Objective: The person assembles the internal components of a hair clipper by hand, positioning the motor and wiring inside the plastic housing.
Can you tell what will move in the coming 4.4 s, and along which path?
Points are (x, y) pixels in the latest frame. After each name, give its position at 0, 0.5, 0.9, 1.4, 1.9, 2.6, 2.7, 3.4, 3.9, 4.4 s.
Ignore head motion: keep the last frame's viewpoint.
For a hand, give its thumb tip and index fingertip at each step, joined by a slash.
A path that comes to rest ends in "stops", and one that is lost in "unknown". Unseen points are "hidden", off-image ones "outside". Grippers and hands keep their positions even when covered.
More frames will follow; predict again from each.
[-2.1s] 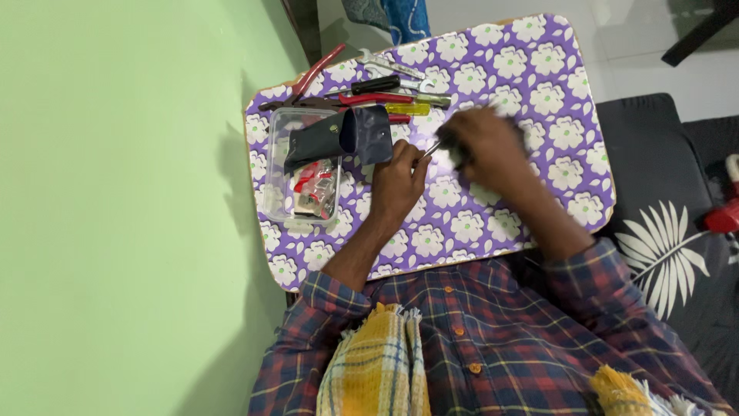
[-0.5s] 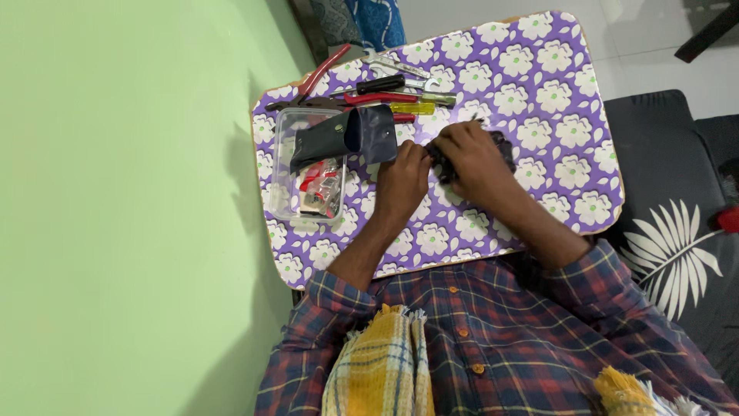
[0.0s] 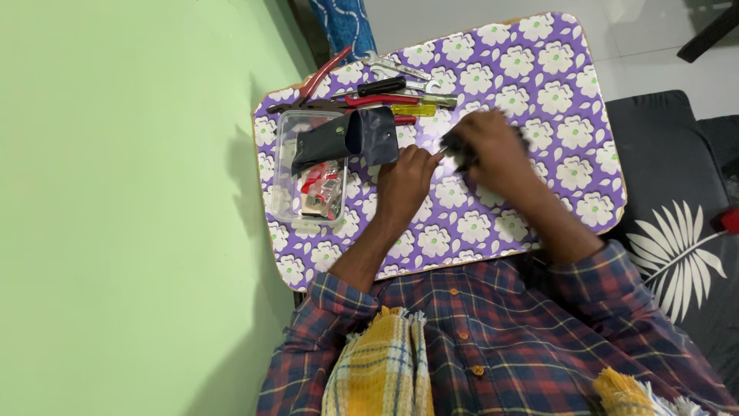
black cloth rag: (476, 144) (506, 132) (504, 132) (491, 139) (478, 144) (470, 152) (496, 136) (474, 147) (508, 127) (458, 164)
long silver metal tool: (441, 151) (451, 143) (451, 141) (446, 141) (441, 148) (435, 151) (446, 144) (440, 153) (452, 141) (445, 132)
right hand: (465, 162)/(453, 138) (487, 140)/(484, 112) (491, 141)/(482, 110) (479, 142)/(466, 115) (471, 158)/(454, 130) (462, 166)/(448, 138) (482, 150)/(470, 121) (460, 156)/(448, 139) (494, 135)/(490, 114) (442, 148)/(440, 136)

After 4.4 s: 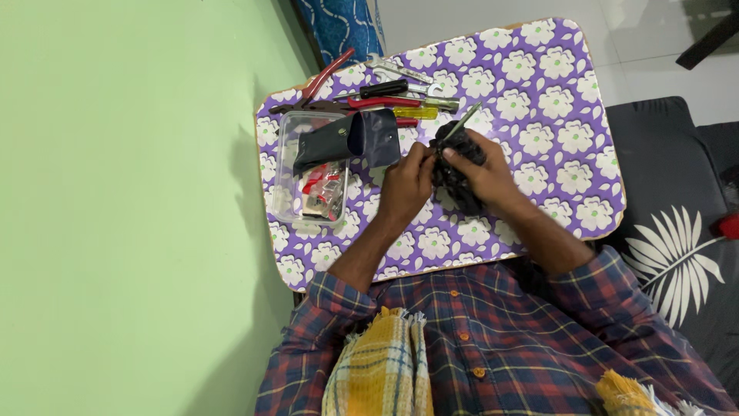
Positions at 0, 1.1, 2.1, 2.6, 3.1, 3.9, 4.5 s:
black cloth rag: (460, 168) (483, 150) (466, 152) (483, 142) (484, 135) (481, 143) (465, 155)
long silver metal tool: (447, 136) (437, 160) (437, 154) (445, 151) (446, 148) (444, 152) (437, 154)
left hand: (432, 155)/(428, 155) (446, 161)/(441, 152) (438, 160)/(430, 164) stops
right hand: (444, 152)/(441, 141) (454, 162)/(452, 141) (456, 163)/(450, 144) (468, 144)/(462, 125) (486, 155)/(478, 123) (476, 154)/(465, 131) (464, 165)/(448, 141)

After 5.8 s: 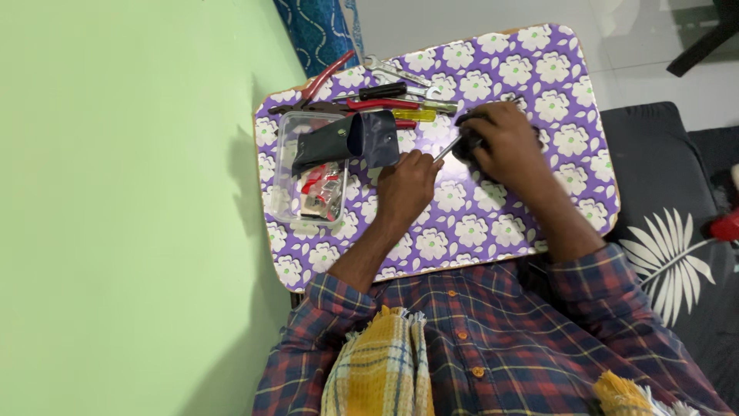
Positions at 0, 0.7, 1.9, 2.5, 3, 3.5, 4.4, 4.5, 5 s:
black cloth rag: (485, 141) (493, 137) (478, 146) (503, 130) (483, 143) (484, 150) (490, 142) (492, 140) (493, 136)
right hand: (472, 141)/(464, 124) (496, 136)/(501, 111) (472, 155)/(455, 134) (493, 140)/(503, 99) (466, 150)/(453, 132) (477, 156)/(465, 119) (471, 152)/(466, 134) (477, 149)/(471, 132) (472, 133)/(465, 117)

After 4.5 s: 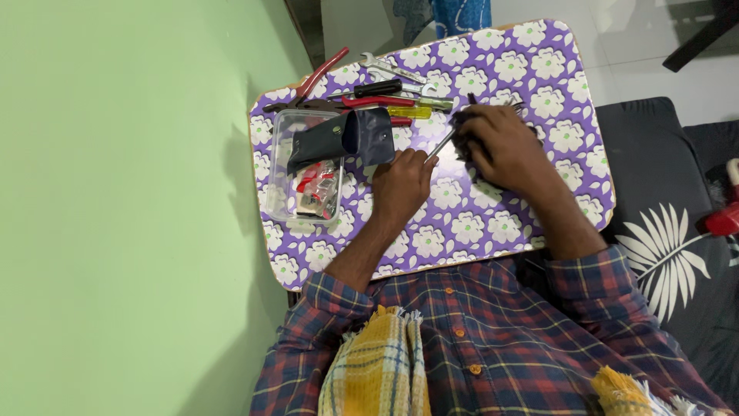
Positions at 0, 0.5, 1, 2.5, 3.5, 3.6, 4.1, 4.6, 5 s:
black cloth rag: (487, 139) (488, 134) (485, 140) (466, 156) (478, 146) (461, 160) (481, 146) (486, 135) (493, 118)
long silver metal tool: (441, 144) (442, 147) (439, 148) (432, 158) (435, 154) (428, 160) (441, 151) (445, 146) (447, 141)
right hand: (472, 148)/(466, 130) (467, 131)/(460, 116) (461, 141)/(450, 130) (448, 160)/(443, 143) (452, 148)/(450, 133) (443, 165)/(436, 148) (458, 144)/(454, 131) (465, 131)/(479, 115) (491, 135)/(499, 86)

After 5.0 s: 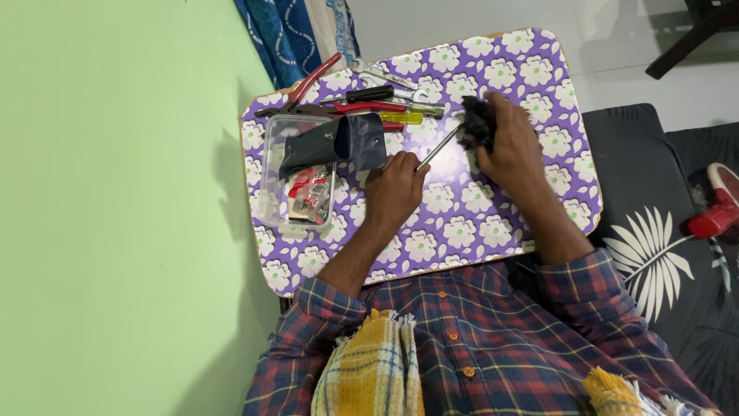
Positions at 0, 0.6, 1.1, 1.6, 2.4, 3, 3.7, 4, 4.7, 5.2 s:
black cloth rag: (483, 125) (458, 159) (486, 141) (487, 138) (478, 142) (479, 149) (450, 158) (450, 161) (469, 154) (454, 163)
long silver metal tool: (438, 148) (423, 165) (436, 154) (437, 153) (433, 154) (432, 154) (418, 160) (420, 162) (430, 161) (422, 164)
right hand: (480, 142)/(488, 94) (445, 166)/(432, 148) (464, 146)/(458, 124) (468, 139)/(457, 121) (467, 143)/(458, 119) (458, 147)/(456, 138) (441, 165)/(429, 148) (439, 172)/(427, 153) (455, 166)/(440, 146) (445, 167)/(438, 145)

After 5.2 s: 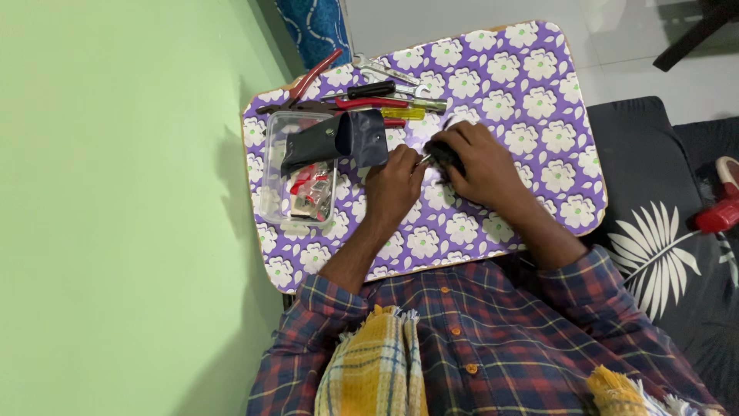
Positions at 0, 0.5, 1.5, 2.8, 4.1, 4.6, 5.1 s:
black cloth rag: (456, 158) (473, 141) (478, 137) (467, 149) (481, 137) (461, 152) (479, 142)
right hand: (447, 163)/(440, 141) (460, 139)/(456, 122) (463, 156)/(454, 123) (459, 159)/(441, 142) (469, 150)/(454, 122) (454, 169)/(437, 142) (464, 154)/(450, 129)

